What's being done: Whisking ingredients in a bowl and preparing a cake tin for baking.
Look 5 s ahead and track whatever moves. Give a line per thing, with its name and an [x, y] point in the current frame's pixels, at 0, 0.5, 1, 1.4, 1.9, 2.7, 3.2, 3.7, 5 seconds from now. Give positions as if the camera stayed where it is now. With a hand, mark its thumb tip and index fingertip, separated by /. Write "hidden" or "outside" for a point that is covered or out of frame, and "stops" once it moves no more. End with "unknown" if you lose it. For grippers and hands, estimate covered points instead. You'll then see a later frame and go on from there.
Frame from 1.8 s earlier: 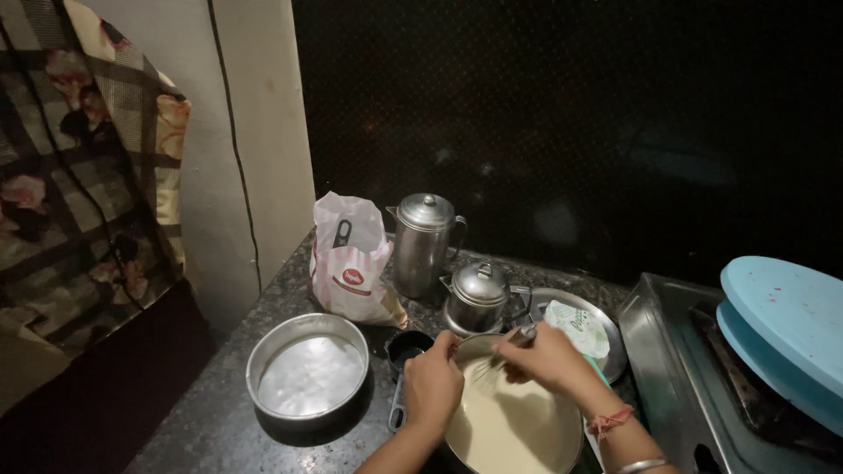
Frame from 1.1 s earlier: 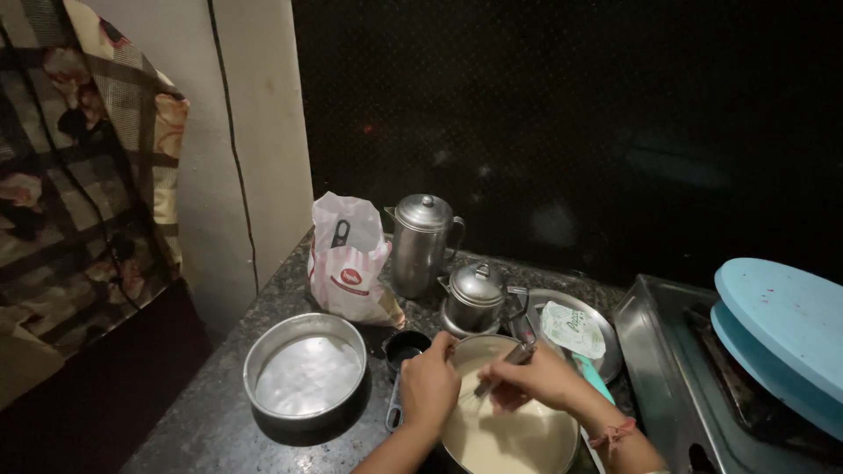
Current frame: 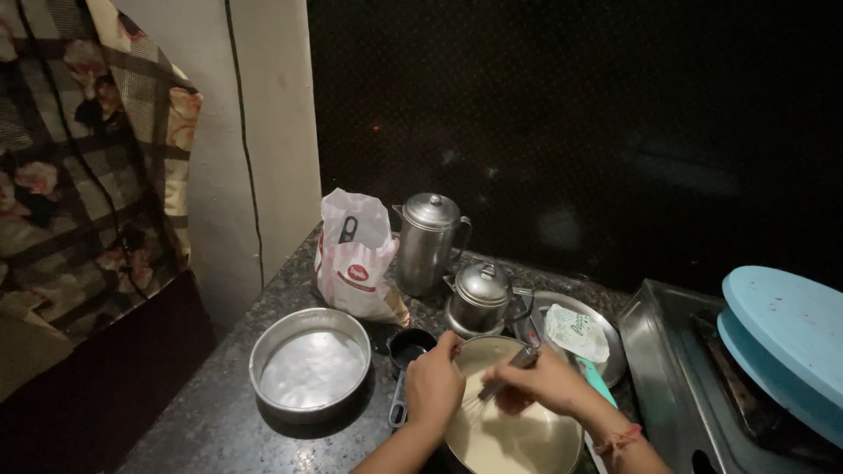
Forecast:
steel wire whisk: [499, 379] [509, 371] [515, 363] [544, 371] [549, 384] [502, 379] [503, 377] [499, 383] [553, 387]
right hand: [493, 368]/[490, 382] [506, 357]/[500, 370] [511, 347]/[513, 362] [536, 360]/[555, 379] [541, 363]/[554, 381] [491, 362]/[499, 388] [500, 364]/[497, 378] [499, 363]/[495, 384] [572, 373]/[569, 383]

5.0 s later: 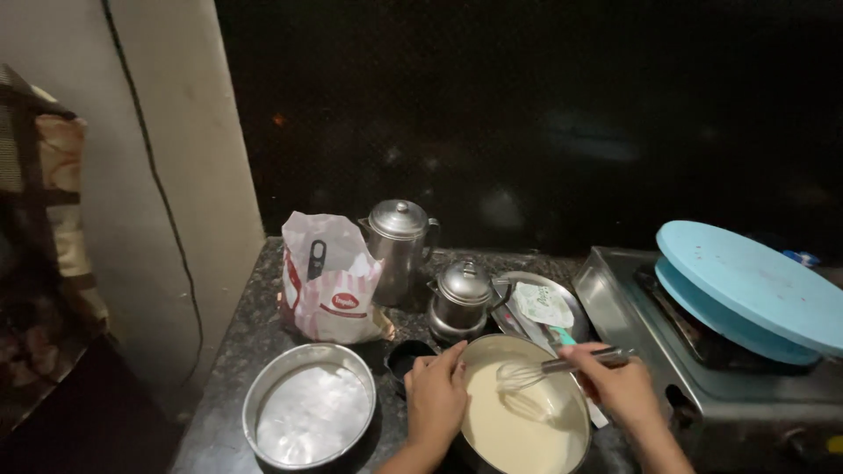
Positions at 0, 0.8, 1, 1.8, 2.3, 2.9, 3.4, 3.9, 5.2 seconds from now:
steel wire whisk: [556, 366] [533, 384] [532, 377] [512, 361] [507, 394] [525, 391] [522, 393] [523, 402] [515, 394]
left hand: [463, 367]/[463, 346] [370, 331]/[371, 326] [361, 335]/[361, 331] [421, 365]/[421, 363] [432, 365]/[428, 363] [430, 362]/[428, 362] [431, 365]/[429, 363] [427, 367]/[427, 365] [368, 386]/[369, 370]
right hand: [571, 350]/[568, 358] [566, 358]/[578, 341] [568, 367]/[572, 339] [535, 327]/[527, 312] [508, 347]/[500, 337] [519, 356]/[521, 342] [514, 363]/[517, 336] [519, 363]/[529, 329] [481, 311]/[497, 303]

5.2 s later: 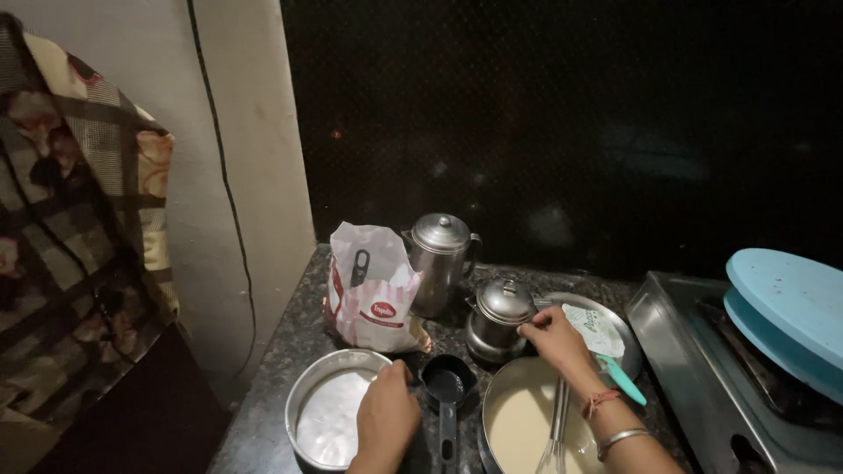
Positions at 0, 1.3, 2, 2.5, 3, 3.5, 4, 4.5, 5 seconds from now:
round aluminium cake tin: [342, 411] [368, 403] stops
small steel oil pot with lid: [501, 317] [500, 315] [458, 314] [422, 332] [418, 337] [445, 314] [473, 318] [423, 320] [420, 324]
left hand: [402, 393]/[404, 378] [351, 360]/[342, 353] [320, 364]/[328, 355] [320, 364]/[328, 354] [321, 364]/[328, 356] [321, 364]/[328, 355] [319, 374]/[329, 353] stops
right hand: [522, 329]/[540, 321] [541, 304]/[540, 308] [466, 277]/[484, 285] [422, 297]/[433, 290] [414, 301]/[419, 295] [470, 265]/[478, 280] [497, 272]/[506, 288] [427, 280]/[443, 277] [420, 285]/[435, 281]

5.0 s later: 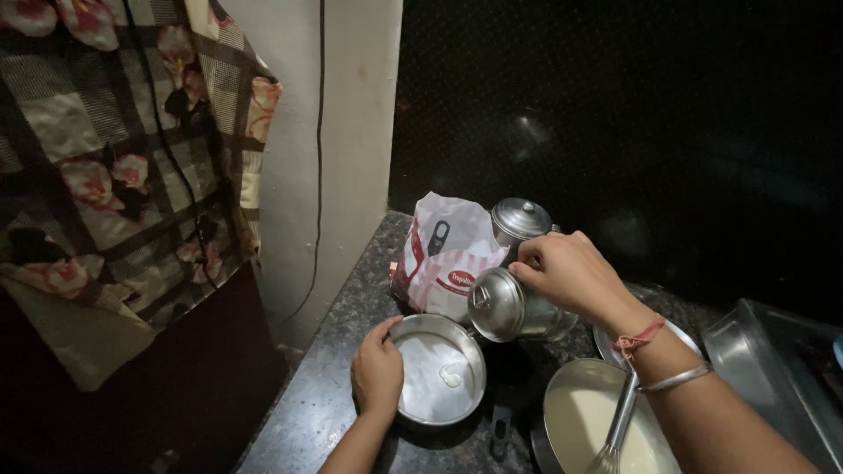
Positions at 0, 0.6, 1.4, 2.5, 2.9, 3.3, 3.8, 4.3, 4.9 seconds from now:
round aluminium cake tin: [435, 371] [434, 370] [433, 371] [434, 370] [435, 370] [433, 373] [434, 370] [461, 351] [630, 357]
small steel oil pot with lid: [518, 307] [519, 314] [507, 320] [510, 323] [528, 305] [568, 298] [563, 311] [593, 304] [593, 304]
left hand: [384, 340]/[396, 319] [383, 339]/[396, 318] [383, 340]/[396, 319] [384, 339]/[397, 319] [384, 341]/[397, 319] [384, 340]/[395, 320] [391, 337]/[391, 326] [422, 304]/[419, 287] [619, 349]/[649, 285]
right hand: [511, 269]/[524, 268] [514, 277]/[528, 279] [504, 285]/[516, 284] [510, 284]/[520, 282] [565, 251]/[568, 274] [614, 258]/[604, 272] [600, 292]/[596, 306] [618, 291]/[617, 288] [654, 384]/[657, 332]

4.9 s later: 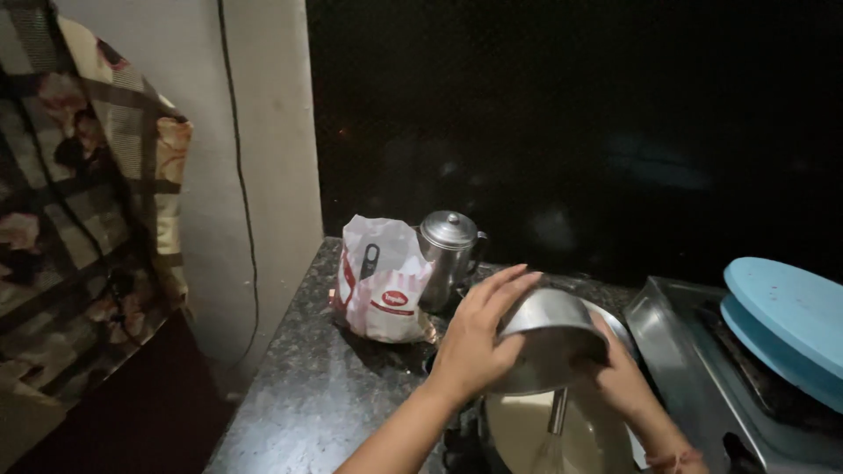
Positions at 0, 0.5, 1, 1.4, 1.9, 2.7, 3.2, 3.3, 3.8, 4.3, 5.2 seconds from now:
round aluminium cake tin: [543, 341] [557, 351] [562, 349] [542, 329] [520, 310] [519, 298] [509, 290] [514, 291] [521, 307] [504, 304] [513, 295]
left hand: [519, 336]/[534, 276] [519, 375]/[518, 317] [536, 387]/[515, 323] [526, 344]/[499, 315] [511, 311]/[486, 306] [505, 294]/[483, 287] [500, 287]/[472, 280] [510, 301]/[468, 280] [495, 297]/[473, 280] [481, 286]/[457, 273] [505, 305]/[463, 282]
right hand: [574, 361]/[571, 314] [591, 359]/[591, 327] [604, 355]/[600, 320] [597, 334]/[606, 291] [516, 372]/[513, 364] [530, 379]/[521, 352] [527, 367]/[514, 348] [529, 367]/[519, 348] [508, 368]/[492, 348] [498, 339]/[518, 307] [503, 352]/[501, 345]

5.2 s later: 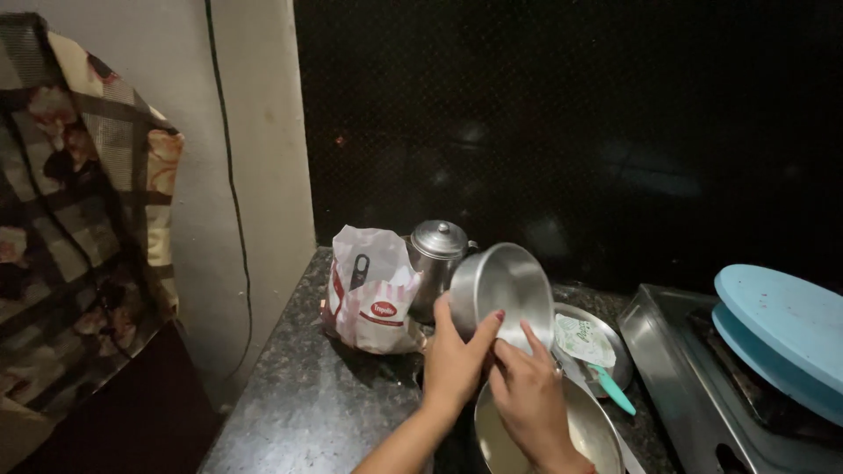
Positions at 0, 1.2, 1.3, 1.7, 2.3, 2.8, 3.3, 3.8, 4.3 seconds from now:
round aluminium cake tin: [504, 305] [501, 298] [516, 313] [515, 328] [514, 338] [499, 305] [507, 331] [486, 320] [500, 300]
left hand: [496, 316]/[455, 292] [477, 287]/[445, 252] [489, 296]/[464, 258] [487, 309]/[468, 270] [481, 309]/[470, 276] [465, 291]/[445, 259] [475, 296]/[464, 277] [464, 296]/[447, 263] [504, 317]/[445, 257]
right hand: [495, 363]/[493, 356] [509, 367]/[489, 345] [501, 368]/[480, 363] [496, 351]/[520, 311] [485, 341]/[501, 304] [473, 355]/[457, 332] [483, 368]/[472, 338] [475, 371]/[481, 370] [505, 369]/[502, 361]

